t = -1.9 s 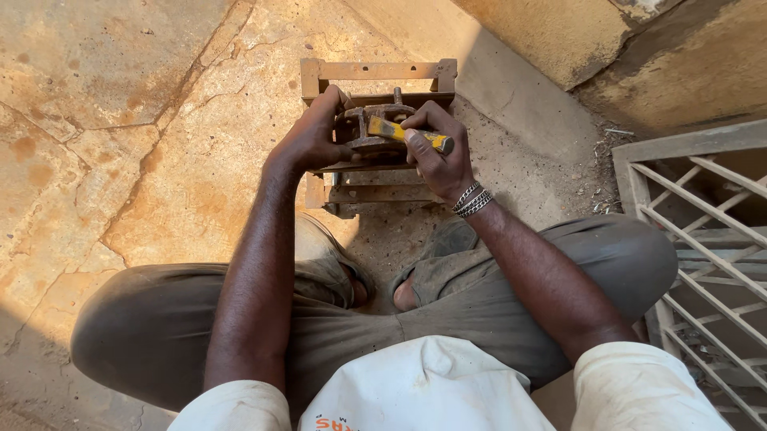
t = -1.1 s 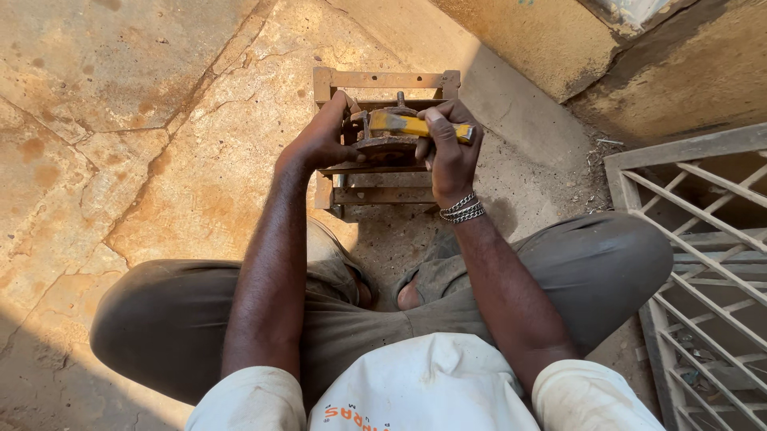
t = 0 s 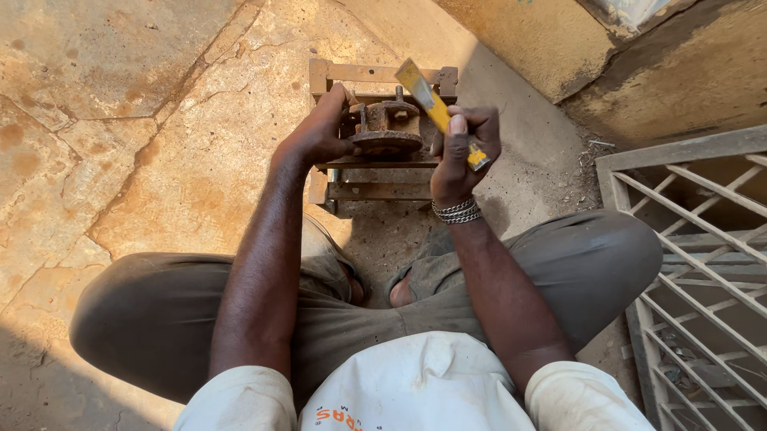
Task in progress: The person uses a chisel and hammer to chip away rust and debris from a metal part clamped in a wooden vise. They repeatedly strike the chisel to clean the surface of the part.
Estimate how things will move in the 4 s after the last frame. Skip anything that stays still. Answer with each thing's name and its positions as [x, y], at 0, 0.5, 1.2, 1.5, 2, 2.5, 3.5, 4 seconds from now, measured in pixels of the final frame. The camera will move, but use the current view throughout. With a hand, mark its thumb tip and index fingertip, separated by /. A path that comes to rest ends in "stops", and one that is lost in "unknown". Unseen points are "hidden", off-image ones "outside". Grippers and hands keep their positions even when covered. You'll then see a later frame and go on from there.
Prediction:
yellow flat chisel: [442, 116] [429, 121] [443, 105] [432, 104] [404, 126] [437, 95] [432, 89] [435, 121]
rusty round metal part with studs: [383, 127] [382, 130] [384, 126] [383, 126] [385, 123] [388, 123] [385, 126] [399, 124]
left hand: [361, 151]/[352, 106] [352, 149]/[351, 106] [355, 147]/[350, 111] [357, 145]/[351, 110] [361, 145]/[358, 106] [364, 144]/[354, 108] [375, 149]/[365, 107] [409, 145]/[397, 95]
right hand: [438, 110]/[436, 117] [442, 104]/[437, 119] [448, 111]/[440, 119] [435, 108]/[434, 117] [408, 112]/[418, 122] [427, 103]/[429, 107] [420, 90]/[426, 94] [432, 118]/[445, 116]

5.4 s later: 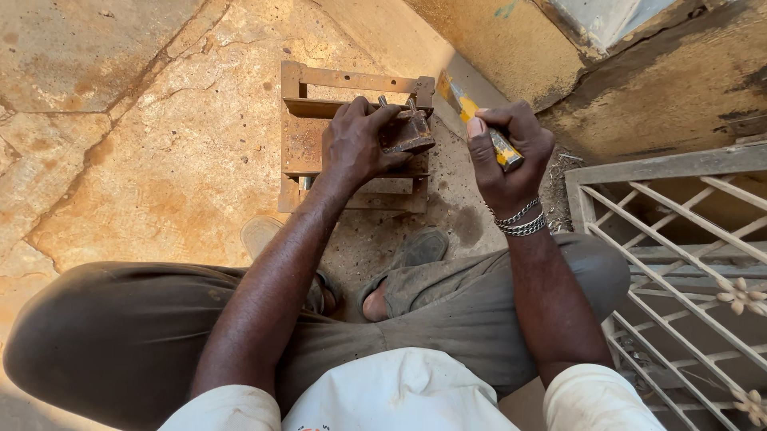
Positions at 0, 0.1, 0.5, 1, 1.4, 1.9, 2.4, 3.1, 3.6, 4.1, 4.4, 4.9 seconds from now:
yellow flat chisel: [479, 122] [458, 140] [448, 139] [474, 129] [436, 136] [461, 118] [419, 128] [429, 113] [462, 87] [437, 103] [429, 110] [475, 88]
rusty round metal part with studs: [400, 134] [401, 135] [397, 138] [399, 137] [390, 138] [390, 134] [376, 137] [387, 137] stops
left hand: [405, 161]/[392, 111] [405, 163]/[395, 112] [405, 158]/[394, 110] [403, 165]/[392, 116] [398, 163]/[385, 114] [375, 162]/[370, 115] [369, 160]/[364, 117] [374, 156]/[364, 99] [368, 163]/[363, 93] [370, 158]/[365, 87] [373, 159]/[367, 87] [367, 163]/[362, 100]
right hand: [460, 124]/[467, 128] [457, 128]/[465, 130] [445, 137]/[454, 136] [451, 124]/[457, 123] [438, 129]/[446, 131] [454, 117]/[456, 121] [428, 116]/[433, 118] [432, 94]/[437, 106] [450, 87]/[451, 95] [434, 86]/[437, 97] [429, 89]/[438, 104] [464, 92]/[464, 102]

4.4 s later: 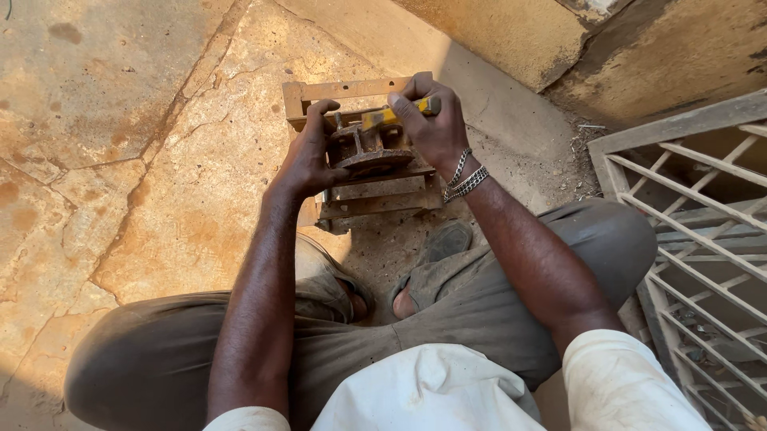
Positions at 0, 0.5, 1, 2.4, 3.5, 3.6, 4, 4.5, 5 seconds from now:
yellow flat chisel: [399, 114] [435, 85] [390, 136] [389, 116] [408, 120] [385, 136] [395, 125] [393, 137] [397, 120]
left hand: [358, 168]/[339, 100] [354, 173]/[337, 113] [351, 169]/[339, 122] [349, 172]/[332, 113] [346, 175]/[330, 123] stops
right hand: [394, 93]/[408, 105] [422, 92]/[428, 101] [394, 115]/[402, 125] [389, 105]/[390, 124] [403, 106]/[404, 123] [390, 103]/[397, 128] [404, 102]/[395, 123] [411, 107]/[407, 126] [412, 106]/[405, 124]

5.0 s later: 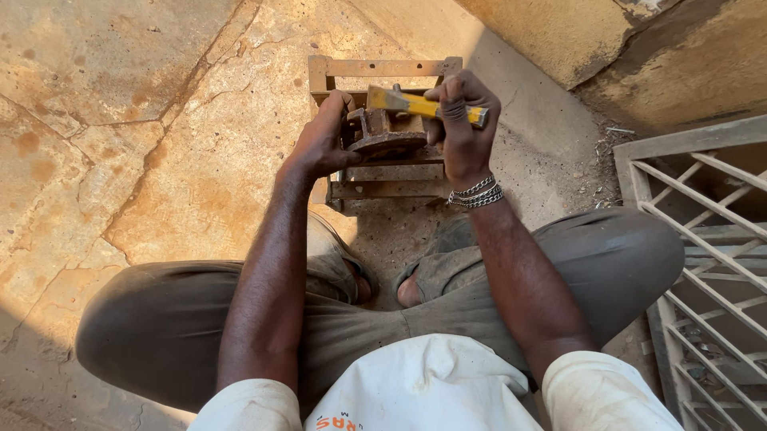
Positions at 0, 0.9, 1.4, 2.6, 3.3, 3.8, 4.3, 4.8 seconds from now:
yellow flat chisel: [427, 108] [419, 131] [452, 124] [419, 144] [451, 122] [466, 110] [440, 131] [451, 129]
left hand: [365, 155]/[355, 102] [370, 155]/[361, 108] [371, 159]/[362, 111] [400, 145]/[378, 101] [382, 163]/[386, 104] [374, 170]/[382, 108] [377, 166]/[385, 102] [377, 171]/[383, 111]
right hand: [445, 94]/[434, 112] [420, 102]/[434, 125] [445, 112]/[447, 129] [412, 116]/[438, 138] [446, 98]/[462, 120] [451, 103]/[458, 118] [434, 118]/[450, 129] [448, 127]/[456, 136]

